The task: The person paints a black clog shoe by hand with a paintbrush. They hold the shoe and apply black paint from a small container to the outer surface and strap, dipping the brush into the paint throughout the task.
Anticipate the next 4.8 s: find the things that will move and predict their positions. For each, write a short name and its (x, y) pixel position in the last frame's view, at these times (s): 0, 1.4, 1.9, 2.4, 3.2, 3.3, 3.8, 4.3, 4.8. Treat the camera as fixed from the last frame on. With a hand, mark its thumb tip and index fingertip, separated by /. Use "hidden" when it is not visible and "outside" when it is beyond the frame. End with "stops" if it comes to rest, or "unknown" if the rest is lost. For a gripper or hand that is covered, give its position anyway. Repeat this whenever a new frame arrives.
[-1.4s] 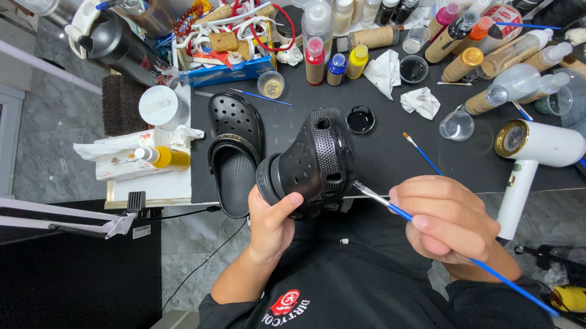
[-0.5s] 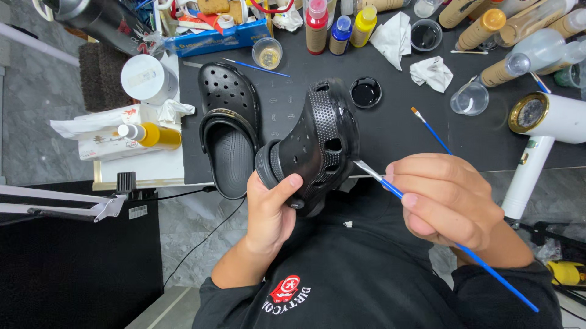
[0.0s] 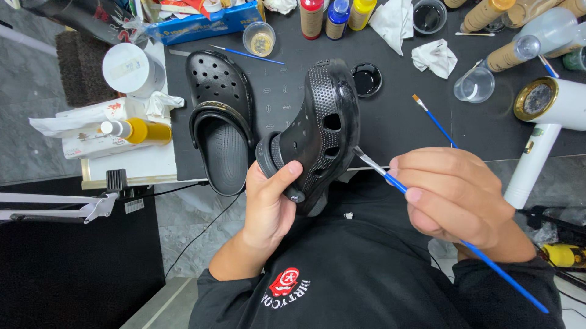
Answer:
black clog shoe: (316, 135) (323, 143) (317, 144) (319, 146) (319, 150) (320, 149) (316, 146) (314, 140) (307, 137)
blue-handled paintbrush: (451, 229) (463, 242) (464, 248) (483, 251) (501, 256) (489, 259) (472, 252) (502, 224) (482, 91)
left hand: (297, 165)/(300, 142) (303, 176)/(302, 150) (301, 177)/(300, 151) (304, 181)/(302, 154) (302, 181)/(303, 155) (302, 179)/(304, 154) (299, 175)/(301, 150) (298, 170)/(300, 146) (289, 163)/(293, 142)
right hand: (406, 204)/(418, 184) (420, 238)/(427, 191) (428, 249)/(433, 200) (437, 254)/(444, 201) (456, 251)/(460, 200) (451, 261)/(453, 208) (430, 252)/(436, 203) (444, 217)/(439, 182) (455, 79)/(446, 82)

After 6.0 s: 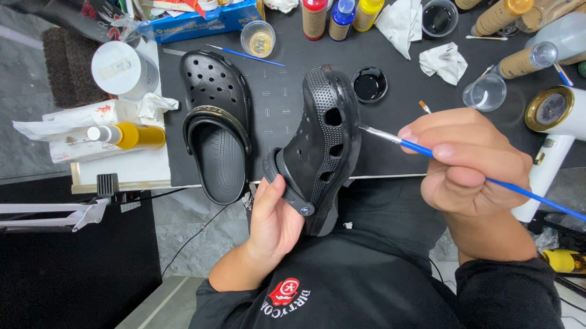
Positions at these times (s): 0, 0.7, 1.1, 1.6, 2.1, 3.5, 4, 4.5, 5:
black clog shoe: (317, 148) (315, 148) (313, 145) (317, 146) (316, 147) (319, 150) (323, 151) (323, 155) (330, 157)
blue-handled paintbrush: (472, 173) (465, 193) (431, 231) (437, 233) (443, 227) (470, 182) (480, 170) (502, 150) (531, 71)
left hand: (278, 176)/(298, 151) (275, 180)/(294, 151) (273, 177)/(292, 148) (277, 181)/(292, 150) (278, 184)/(293, 152) (281, 190)/(298, 157) (283, 193)/(300, 160) (286, 195)/(302, 161) (291, 198)/(305, 163)
right hand: (455, 174)/(450, 142) (421, 179)/(431, 152) (393, 216)/(396, 189) (392, 215)/(401, 185) (401, 213)/(406, 185) (427, 179)/(429, 149) (460, 167)/(452, 144) (504, 155)/(473, 125) (531, 68)/(480, 86)

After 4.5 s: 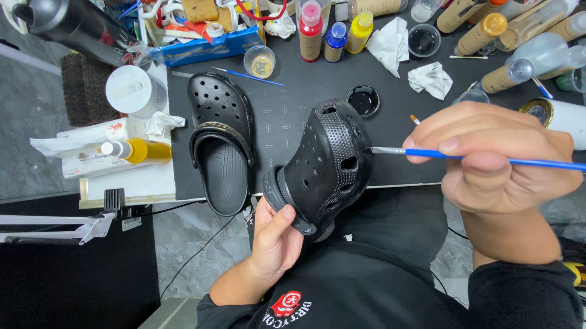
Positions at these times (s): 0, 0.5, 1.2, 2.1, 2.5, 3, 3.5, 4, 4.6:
black clog shoe: (323, 169) (329, 171) (319, 171) (319, 168) (318, 171) (314, 172) stops
blue-handled paintbrush: (478, 159) (498, 91) (515, 196) (506, 214) (522, 172) (511, 249) (460, 232) (438, 205) (436, 215)
left hand: (289, 208)/(303, 176) (294, 211)/(306, 178) (285, 207)/(299, 177) (286, 205)/(301, 176) (286, 205)/(301, 179) (283, 202)/(297, 177) (277, 198)/(292, 173) (276, 195)/(294, 172) (279, 193)/(296, 170)
right hand: (477, 162)/(453, 138) (495, 89)/(458, 104) (466, 197)/(455, 159) (458, 216)/(445, 170) (463, 178)/(451, 137) (471, 253)/(451, 199) (414, 222)/(409, 190) (395, 198)/(396, 170) (390, 201)/(393, 177)

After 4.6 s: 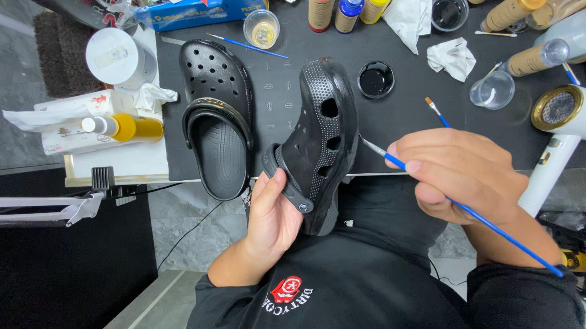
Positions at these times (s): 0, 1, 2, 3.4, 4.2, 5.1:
black clog shoe: (317, 144) (313, 139) (321, 149) (322, 151) (326, 151) (330, 154)
blue-handled paintbrush: (461, 206) (415, 74) (452, 199) (455, 208) (447, 205) (456, 218)
left hand: (278, 170)/(298, 146) (292, 186)/(298, 148) (286, 192)/(302, 160) (286, 198)/(303, 165) (293, 200)/(305, 163) (295, 204)/(307, 167)
right hand: (408, 188)/(412, 160) (399, 70)/(397, 76) (423, 192)/(428, 169) (415, 189)/(424, 174) (414, 200)/(419, 175) (411, 192)/(418, 177)

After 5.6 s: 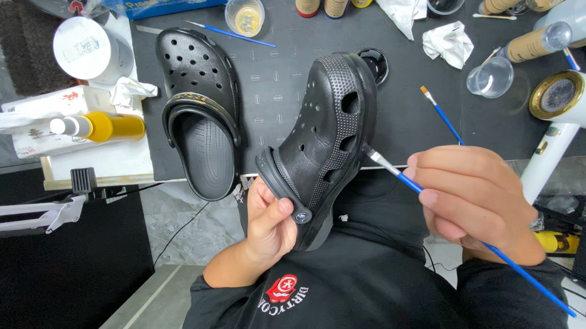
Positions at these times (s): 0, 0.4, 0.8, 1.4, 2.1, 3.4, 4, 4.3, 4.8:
black clog shoe: (323, 147) (321, 146) (319, 145) (316, 144) (312, 142) (300, 134) (302, 128) (308, 131) (307, 134)
blue-handled paintbrush: (469, 231) (453, 242) (444, 251) (410, 246) (418, 242) (412, 61) (459, 198) (408, 212) (404, 234)
left hand: (287, 202)/(299, 160) (284, 201)/(296, 159) (284, 199)/(295, 159) (283, 189)/(293, 153) (280, 180)/(292, 148) (261, 162)/(278, 139) (265, 165)/(282, 134) (269, 172)/(287, 137) (268, 179)/(287, 142)
right hand: (414, 212)/(419, 184) (411, 222)/(412, 196) (399, 236)/(399, 204) (374, 235)/(380, 204) (384, 226)/(386, 197) (392, 58)/(394, 67) (437, 179)/(430, 161) (378, 202)/(387, 184) (369, 222)/(374, 198)

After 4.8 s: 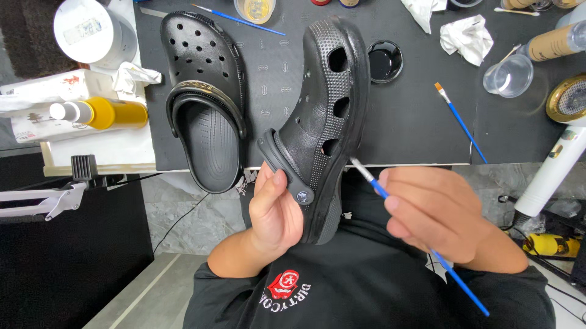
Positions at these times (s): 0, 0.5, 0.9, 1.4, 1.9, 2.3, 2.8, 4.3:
black clog shoe: (320, 127) (321, 129) (323, 131) (325, 131) (326, 131) (328, 133) stops
blue-handled paintbrush: (419, 236) (430, 247) (426, 249) (419, 254) (429, 246) (432, 241) (409, 250) (439, 243)
left hand: (278, 172)/(298, 135) (279, 175)/(297, 140) (281, 182)/(296, 143) (286, 184)/(297, 144) (287, 185)/(299, 146) (288, 186)/(300, 144) (288, 185)/(299, 144) (289, 171)/(302, 140)
right hand: (382, 221)/(389, 197) (389, 235)/(396, 207) (387, 242)/(397, 206) (385, 246)/(396, 216) (388, 239)/(399, 208) (390, 237)/(400, 203) (374, 241)/(386, 212) (386, 231)/(384, 210)

